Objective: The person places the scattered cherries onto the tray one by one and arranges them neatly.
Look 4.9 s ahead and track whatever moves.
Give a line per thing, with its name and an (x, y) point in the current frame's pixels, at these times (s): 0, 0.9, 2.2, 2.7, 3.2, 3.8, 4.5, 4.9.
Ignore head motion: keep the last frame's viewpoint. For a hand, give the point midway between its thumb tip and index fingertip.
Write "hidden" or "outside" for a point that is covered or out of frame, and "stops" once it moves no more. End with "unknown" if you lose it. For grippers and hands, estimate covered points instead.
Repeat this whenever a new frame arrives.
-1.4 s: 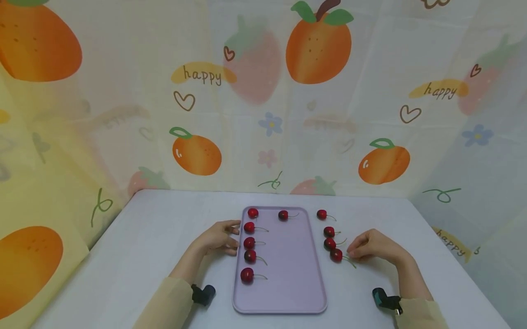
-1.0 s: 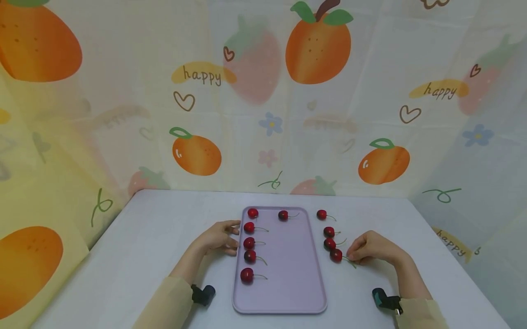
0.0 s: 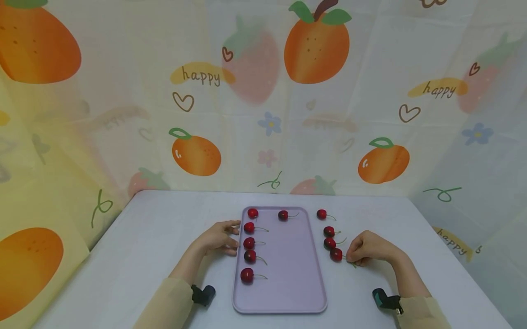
red cherry with stem: (336, 255) (336, 255) (317, 242) (306, 236) (296, 232) (288, 228) (283, 230) (282, 229)
right hand: (341, 258) (341, 257) (325, 245) (314, 239) (302, 234) (295, 229) (290, 231) (288, 229)

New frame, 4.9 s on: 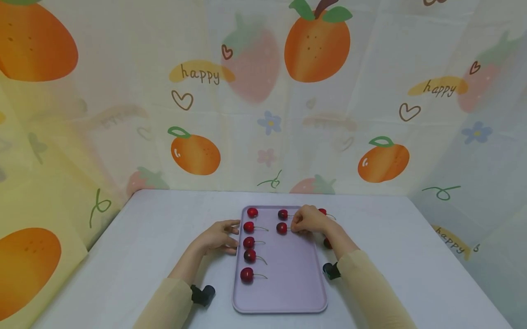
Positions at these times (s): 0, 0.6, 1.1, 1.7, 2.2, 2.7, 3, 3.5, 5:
right hand: (288, 228) (287, 228) (289, 226) (298, 217) (315, 216) (331, 218) (336, 222) (338, 230) (338, 239)

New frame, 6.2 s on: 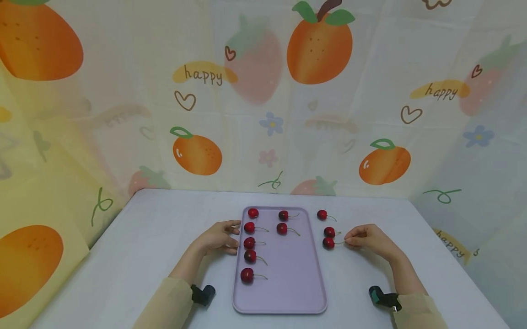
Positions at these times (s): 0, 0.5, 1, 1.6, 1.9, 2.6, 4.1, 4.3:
red cherry with stem: (329, 243) (328, 240) (318, 238) (303, 236) (297, 236) (284, 240) stops
right hand: (339, 239) (339, 236) (331, 233) (315, 231) (310, 232) (296, 235) stops

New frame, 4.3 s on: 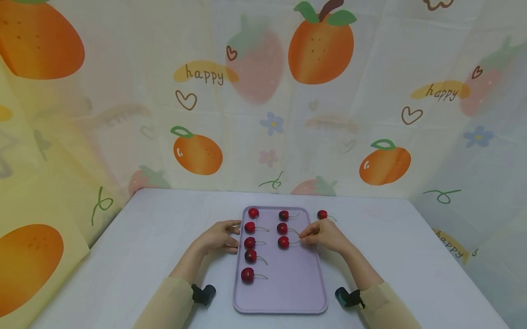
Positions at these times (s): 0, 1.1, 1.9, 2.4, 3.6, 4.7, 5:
right hand: (297, 239) (306, 234) (332, 222) (337, 224) (333, 233) stops

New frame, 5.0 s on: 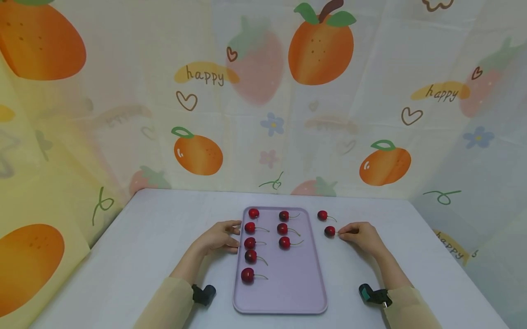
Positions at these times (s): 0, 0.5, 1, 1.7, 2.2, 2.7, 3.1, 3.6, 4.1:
red cherry with stem: (329, 231) (329, 229) (323, 228) (314, 229) (306, 233) (298, 241) (291, 250) (287, 256) (286, 260)
right hand: (334, 234) (332, 233) (326, 230) (318, 231) (311, 236) (304, 241) (298, 250) (294, 257) (292, 261)

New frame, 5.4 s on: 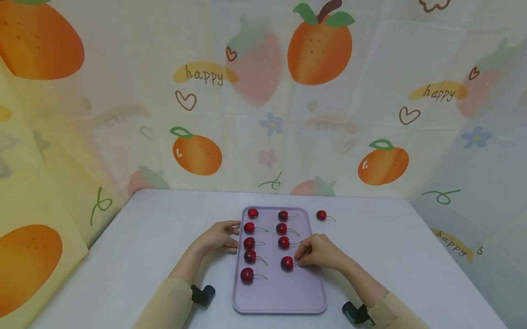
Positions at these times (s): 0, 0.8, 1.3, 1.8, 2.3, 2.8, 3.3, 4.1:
right hand: (292, 260) (298, 251) (316, 237) (327, 219) (331, 214) (328, 217) stops

